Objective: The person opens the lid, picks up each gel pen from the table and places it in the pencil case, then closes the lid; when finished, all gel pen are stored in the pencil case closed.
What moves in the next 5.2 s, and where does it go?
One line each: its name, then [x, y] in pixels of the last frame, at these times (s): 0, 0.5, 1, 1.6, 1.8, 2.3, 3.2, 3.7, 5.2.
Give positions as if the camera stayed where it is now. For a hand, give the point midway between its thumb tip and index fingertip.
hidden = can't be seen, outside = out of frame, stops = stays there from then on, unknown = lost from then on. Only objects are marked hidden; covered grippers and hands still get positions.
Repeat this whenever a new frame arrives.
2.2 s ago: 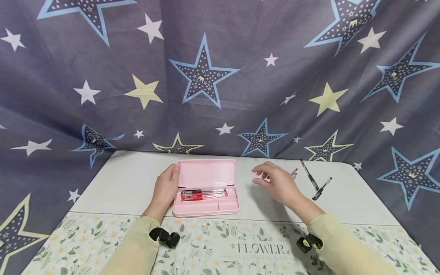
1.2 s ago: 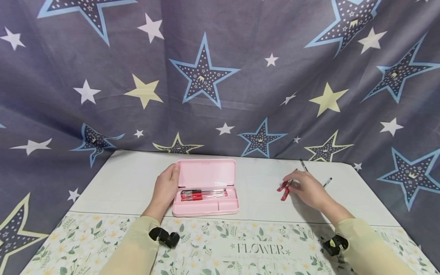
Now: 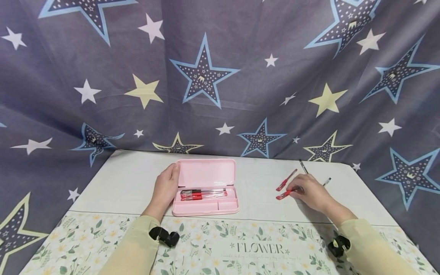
red gel pen: [291, 191] [283, 189] [265, 186] [233, 186] [225, 186] [206, 189] stops
right hand: [283, 192] [276, 191] [257, 187] [226, 186] [218, 186] [201, 188] [196, 190] [197, 189] [247, 175]

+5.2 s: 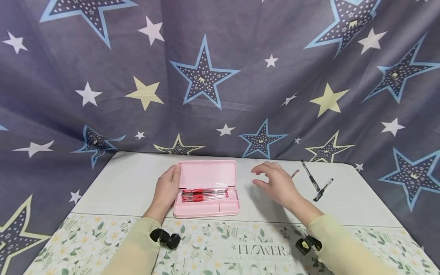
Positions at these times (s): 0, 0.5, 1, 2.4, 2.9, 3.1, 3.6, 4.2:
red gel pen: [294, 174] [294, 174] [294, 174] [288, 182] [289, 182] [287, 183] [277, 182] [256, 183]
right hand: [248, 176] [265, 173] [276, 174] [281, 181] [281, 182] [279, 183] [269, 182] [249, 183]

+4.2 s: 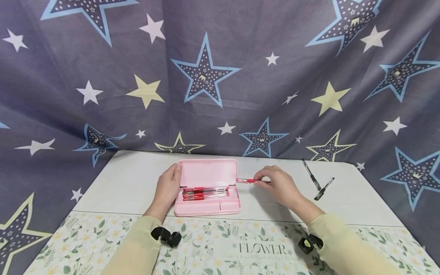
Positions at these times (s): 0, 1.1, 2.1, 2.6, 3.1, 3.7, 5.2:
red gel pen: [257, 181] [207, 189] stops
right hand: [250, 182] [203, 190] [199, 191] [199, 191] [199, 191] [221, 181] [292, 169]

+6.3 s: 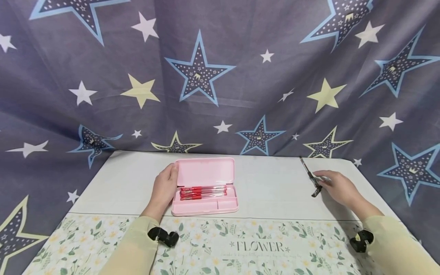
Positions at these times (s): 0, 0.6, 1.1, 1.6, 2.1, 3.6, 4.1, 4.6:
black gel pen: [320, 187] [322, 187] [323, 190] [312, 190] [285, 184] [206, 191] [202, 194] [202, 195]
right hand: [310, 178] [314, 187] [314, 193] [303, 190] [278, 183] [200, 191] [196, 194] [196, 193]

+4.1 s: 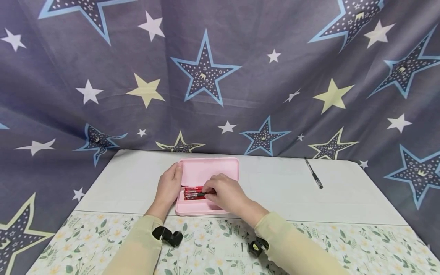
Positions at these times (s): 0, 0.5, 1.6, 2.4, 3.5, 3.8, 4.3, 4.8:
black gel pen: [313, 173] [313, 173] [313, 173] [313, 173] [313, 173] [315, 173] [313, 174] [308, 181]
right hand: [200, 194] [201, 193] [218, 182] [269, 170] [303, 173] [306, 175] [305, 176] [298, 179]

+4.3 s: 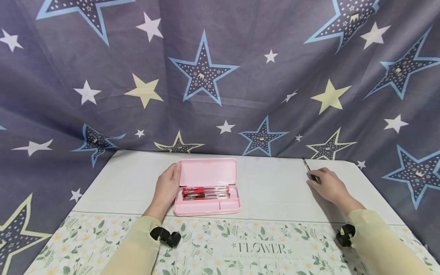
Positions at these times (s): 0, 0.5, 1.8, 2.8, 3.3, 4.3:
black gel pen: [310, 173] [304, 179] [284, 180] [220, 190] [207, 195] [206, 196]
right hand: [303, 176] [296, 179] [277, 180] [213, 191] [201, 195] [206, 194]

